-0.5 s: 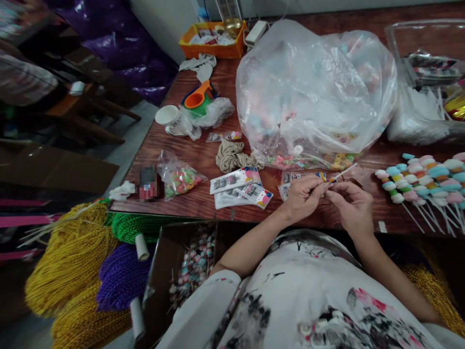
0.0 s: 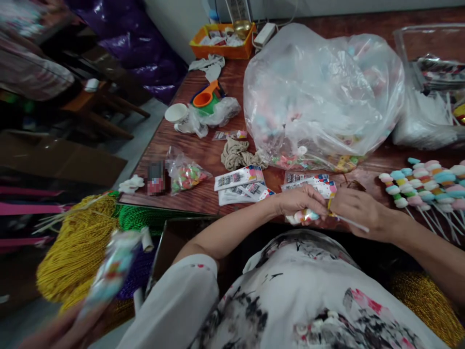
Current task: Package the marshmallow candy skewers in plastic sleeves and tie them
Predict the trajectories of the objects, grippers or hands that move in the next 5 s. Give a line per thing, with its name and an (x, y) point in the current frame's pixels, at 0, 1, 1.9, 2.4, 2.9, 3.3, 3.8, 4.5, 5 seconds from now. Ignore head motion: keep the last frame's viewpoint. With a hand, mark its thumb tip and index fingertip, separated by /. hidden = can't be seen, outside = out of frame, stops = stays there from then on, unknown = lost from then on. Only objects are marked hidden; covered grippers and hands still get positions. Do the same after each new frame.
marshmallow skewer in printed sleeve: (308, 215) (339, 181) (363, 182) (282, 233) hidden hidden hidden hidden hidden
gold twist tie: (329, 205) (346, 161) (333, 177) hidden hidden hidden hidden hidden hidden
left hand: (330, 217)/(323, 219) (353, 226)/(342, 220) (321, 184)/(332, 178) (259, 229)/(263, 224) unknown
right hand: (338, 215)/(331, 220) (353, 174)/(345, 176) (335, 175)/(341, 190) unknown

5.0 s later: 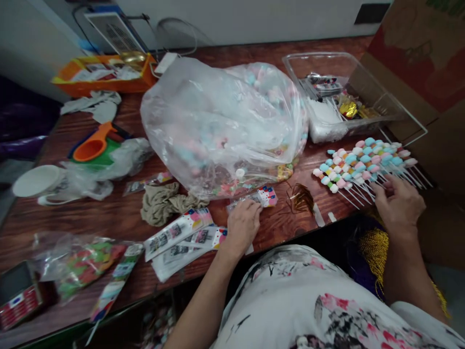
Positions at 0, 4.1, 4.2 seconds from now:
clear printed plastic sleeve: (254, 201) (262, 213) (264, 212)
left hand: (259, 208)/(261, 208) (274, 207)/(272, 208) (276, 205)/(274, 208)
right hand: (373, 182)/(383, 176) (342, 157)/(333, 167) (341, 166)/(332, 175)

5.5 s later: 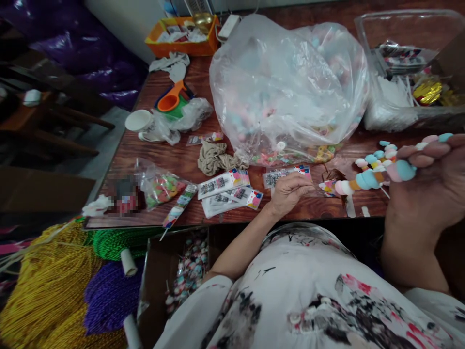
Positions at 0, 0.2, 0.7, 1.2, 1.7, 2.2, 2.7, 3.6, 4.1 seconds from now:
pastel marshmallow skewer: (365, 180) (363, 182) (343, 190) (326, 188) (327, 191) (314, 190) (312, 191) (309, 199) (303, 209)
clear printed plastic sleeve: (309, 189) (310, 188) (322, 198) (313, 190) (315, 196) (311, 192) (310, 195) (309, 200) (303, 209)
left hand: (315, 190)/(314, 191) (317, 192)/(317, 192) (340, 217)/(339, 200) (334, 209)/(325, 193) (340, 218)/(331, 201) (332, 208)/(324, 196) unknown
right hand: outside/(445, 147) (446, 153)/(435, 154) (399, 161)/(390, 165) (353, 162)/(348, 163) (354, 161)/(349, 163) (325, 174)/(322, 170) (336, 186)/(330, 193) (332, 198)/(325, 202) (324, 195)/(323, 198)

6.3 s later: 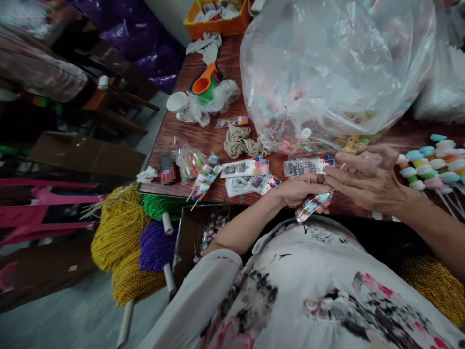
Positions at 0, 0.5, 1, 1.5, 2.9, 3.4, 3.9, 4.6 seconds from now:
pastel marshmallow skewer: (312, 206) (305, 196) (306, 190) (308, 184) (316, 190) (319, 191) (315, 195) (327, 193)
clear printed plastic sleeve: (312, 206) (305, 196) (306, 190) (308, 184) (316, 190) (319, 191) (315, 195) (327, 193)
gold twist tie: hidden hidden hidden hidden (332, 187) (338, 179) (322, 177) (343, 186)
left hand: (338, 192)/(332, 199) (332, 184)/(323, 187) (326, 180)/(326, 184) (319, 167)/(314, 173) (329, 174)/(323, 180) (332, 177)/(329, 179) (327, 183)/(326, 186) (342, 188)/(336, 194)
right hand: (344, 187)/(330, 191) (338, 181)/(323, 176) (341, 167)/(337, 172) (347, 184)/(343, 186) (339, 192)/(336, 191) (346, 190)/(341, 184) (332, 186)/(320, 178) (338, 192)/(338, 192)

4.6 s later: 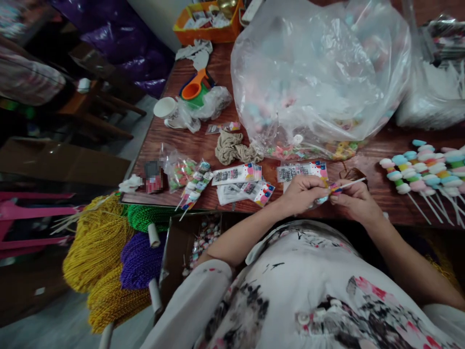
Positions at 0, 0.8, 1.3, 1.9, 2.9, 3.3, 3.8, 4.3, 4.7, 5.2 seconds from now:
pastel marshmallow skewer: (319, 199) (295, 219) (313, 165) (330, 157) (186, 256) hidden hidden hidden hidden hidden
clear printed plastic sleeve: (319, 199) (295, 219) (313, 165) (330, 157) (186, 256) hidden hidden hidden hidden hidden
gold twist tie: (334, 192) (319, 236) (312, 196) (322, 185) hidden hidden hidden hidden hidden hidden
left hand: (333, 194)/(328, 200) (309, 232)/(299, 214) (330, 191)/(330, 191) (327, 181)/(328, 174) (232, 256)/(233, 248) (308, 178)/(311, 179) (296, 180)/(310, 171) (298, 174)/(309, 168) (302, 175)/(310, 170) (305, 177)/(307, 177)
right hand: (330, 198)/(330, 198) (321, 230)/(323, 235) (324, 184)/(327, 194) (331, 188)/(326, 191) (330, 206)/(327, 208) (336, 212)/(332, 211) (328, 184)/(325, 172) (326, 176)/(316, 165) (328, 162)/(319, 161) (324, 172)/(315, 170)

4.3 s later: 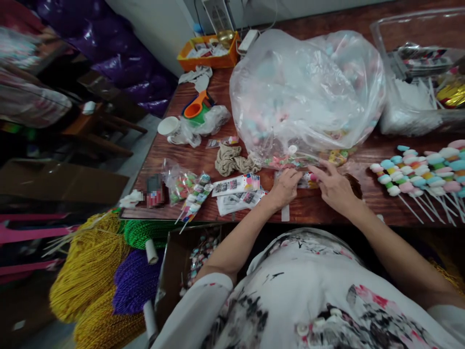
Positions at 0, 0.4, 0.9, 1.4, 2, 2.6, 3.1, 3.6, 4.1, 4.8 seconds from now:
pastel marshmallow skewer: (397, 175) (397, 175) (397, 175) (397, 175) (397, 175) (404, 172) (338, 188) (335, 187) (324, 188) (315, 186)
left hand: (295, 182)/(305, 176) (299, 183)/(306, 178) (301, 184)/(303, 184) (298, 181)/(296, 182) (296, 181)/(297, 182) (298, 182)/(299, 182) (299, 183)/(299, 183) (298, 184)/(299, 184) (301, 187)/(302, 179) (310, 191)/(314, 184)
right hand: (321, 182)/(311, 173) (322, 170)/(313, 169) (319, 179)/(311, 177) (324, 186)/(316, 182) (340, 182)/(336, 183) (419, 198)/(417, 196) (369, 202)/(361, 198) (365, 197)/(360, 195) (355, 200)/(346, 196) (349, 196)/(336, 191)

